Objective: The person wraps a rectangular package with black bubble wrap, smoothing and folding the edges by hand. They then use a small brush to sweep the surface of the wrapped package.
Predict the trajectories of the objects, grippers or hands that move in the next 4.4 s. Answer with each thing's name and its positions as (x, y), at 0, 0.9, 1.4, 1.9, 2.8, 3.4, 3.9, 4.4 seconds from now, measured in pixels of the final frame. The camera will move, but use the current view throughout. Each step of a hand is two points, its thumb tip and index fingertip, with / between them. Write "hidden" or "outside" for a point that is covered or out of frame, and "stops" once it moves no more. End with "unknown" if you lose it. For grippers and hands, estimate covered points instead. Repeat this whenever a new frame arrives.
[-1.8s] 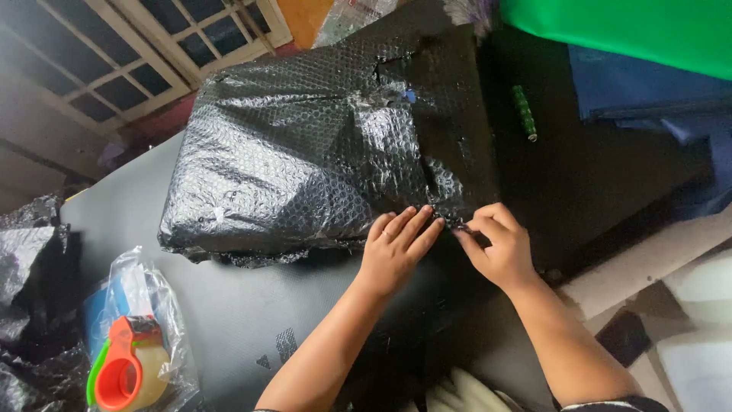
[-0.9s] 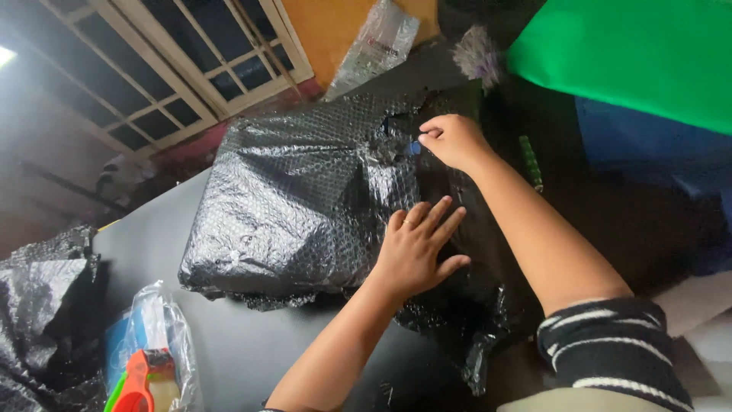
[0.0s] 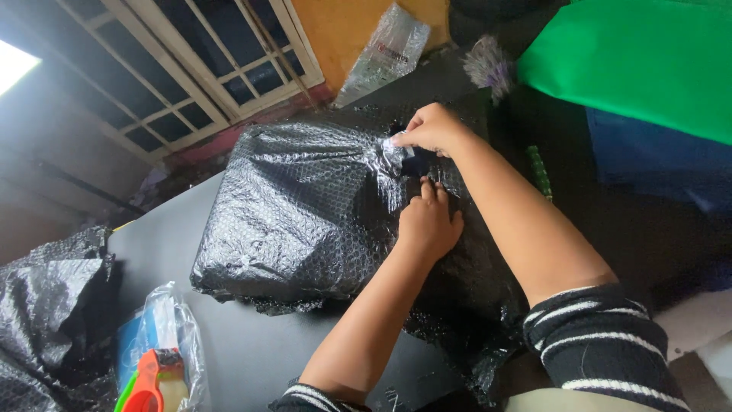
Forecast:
left hand: (459, 217)/(437, 187) (449, 212)/(437, 201) (449, 216)/(449, 209) (457, 290)/(426, 224) (425, 323)/(429, 310) (433, 326)/(438, 309) (455, 316)/(451, 312) (452, 298)/(452, 294)
right hand: (400, 141)/(409, 137) (426, 164)/(434, 154) (427, 172)/(423, 168) (430, 178)/(420, 163) (531, 351)/(529, 317) (477, 334)/(449, 295) (462, 333)/(458, 314) (467, 291)/(468, 295)

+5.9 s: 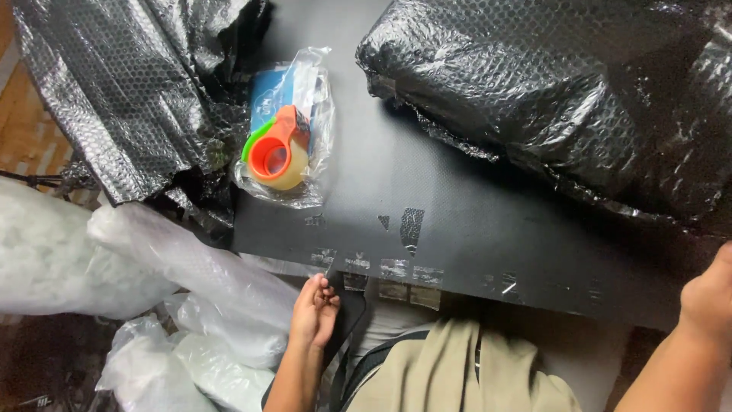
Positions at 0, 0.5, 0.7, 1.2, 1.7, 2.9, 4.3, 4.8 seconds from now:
package wrapped in black bubble wrap: hidden hidden hidden (590, 69) (668, 47) (679, 40) (598, 63) (525, 75)
strip of clear tape: (325, 262) (326, 261) (314, 265) (380, 295) outside hidden hidden hidden
left hand: (318, 277)/(318, 281) (315, 272)/(319, 275) (313, 274)/(311, 276) (382, 293)/(363, 291) outside/(731, 258) outside (427, 208)/(411, 160) (438, 240)/(404, 161)

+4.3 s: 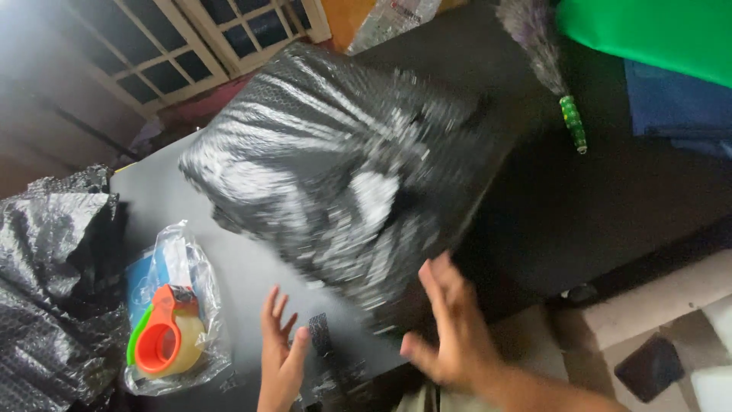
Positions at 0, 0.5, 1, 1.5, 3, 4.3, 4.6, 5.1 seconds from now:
package wrapped in black bubble wrap: (343, 177) (322, 192) (333, 200) (336, 199) (327, 191) (321, 191) (320, 192) (310, 198)
left hand: (300, 323)/(276, 288) (329, 341)/(271, 292) (260, 308)/(195, 269) (261, 356)/(282, 305) (333, 287)/(336, 279) (303, 322)/(295, 306) outside outside
right hand: (405, 346)/(426, 269) (467, 175)/(458, 181) outside/(373, 369) (480, 237)/(474, 215) (360, 289)/(356, 274) (339, 262)/(356, 268) (335, 261)/(356, 269) (328, 266)/(354, 268)

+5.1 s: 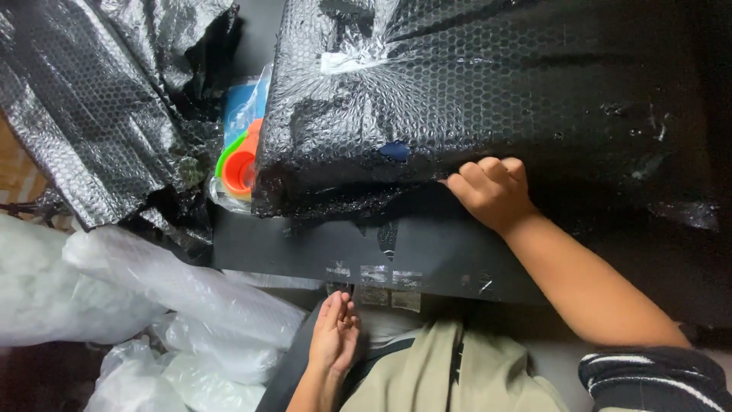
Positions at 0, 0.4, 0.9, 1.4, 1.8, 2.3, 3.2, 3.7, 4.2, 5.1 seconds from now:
package wrapped in black bubble wrap: (457, 86) (460, 87) (467, 92) (468, 93) (477, 86) (486, 84) (486, 83) (475, 87) (518, 99) (507, 79)
strip of clear tape: (339, 280) (321, 280) (316, 279) (394, 261) hidden hidden hidden hidden hidden hidden
left hand: (337, 296)/(339, 296) (317, 297)/(320, 298) (304, 296)/(306, 298) (390, 269)/(371, 274) (438, 186)/(431, 203) (441, 169)/(434, 185) (407, 175)/(393, 159) (282, 155)/(263, 138) (308, 235)/(309, 217) (361, 241)/(373, 228)
right hand: (439, 174)/(464, 189) (450, 165)/(458, 184) (483, 164)/(466, 188) (480, 164)/(464, 188) (455, 171)/(463, 189) (462, 168)/(467, 189) (452, 178)/(453, 182) (459, 178)/(439, 179) (384, 259)/(371, 225) (376, 252)/(390, 254)

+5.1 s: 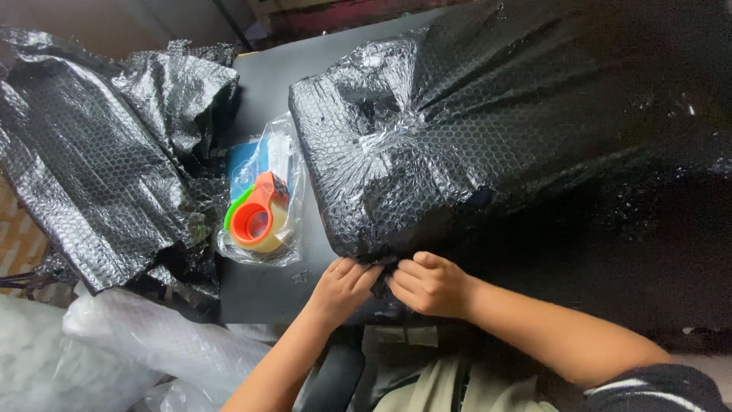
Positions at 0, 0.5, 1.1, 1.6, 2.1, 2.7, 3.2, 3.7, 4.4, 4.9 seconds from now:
package wrapped in black bubble wrap: (486, 126) (483, 130) (461, 140) (442, 160) (437, 162) (438, 167) (439, 173) (442, 176) (441, 177) (424, 174)
strip of clear tape: (421, 331) (421, 331) (421, 331) (421, 331) (421, 331) (421, 331) (421, 331) (418, 320) (402, 299) (374, 253)
left hand: (370, 280)/(380, 266) (358, 254)/(367, 265) (358, 244)/(358, 234) stops
right hand: (390, 286)/(402, 288) (380, 259)/(384, 262) (383, 259)/(382, 263) (395, 324)/(386, 328) (380, 322)/(375, 323) (407, 298)/(405, 290) (406, 305)/(405, 299) (410, 306)/(417, 307) (397, 294)/(396, 289) (368, 254)/(372, 257)

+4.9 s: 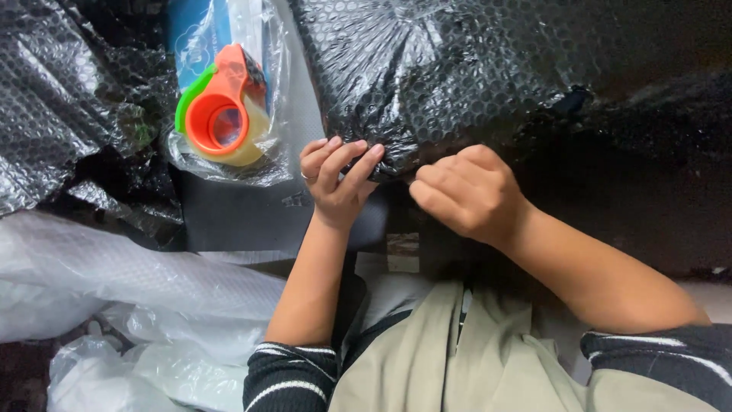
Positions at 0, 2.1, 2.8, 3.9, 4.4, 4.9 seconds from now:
package wrapped in black bubble wrap: (515, 63) hidden outside outside outside outside
left hand: (382, 172)/(381, 150) (391, 117)/(392, 123) (312, 98)/(289, 50) (575, 196)/(609, 179) (581, 169)/(597, 163) (621, 165)/(643, 155)

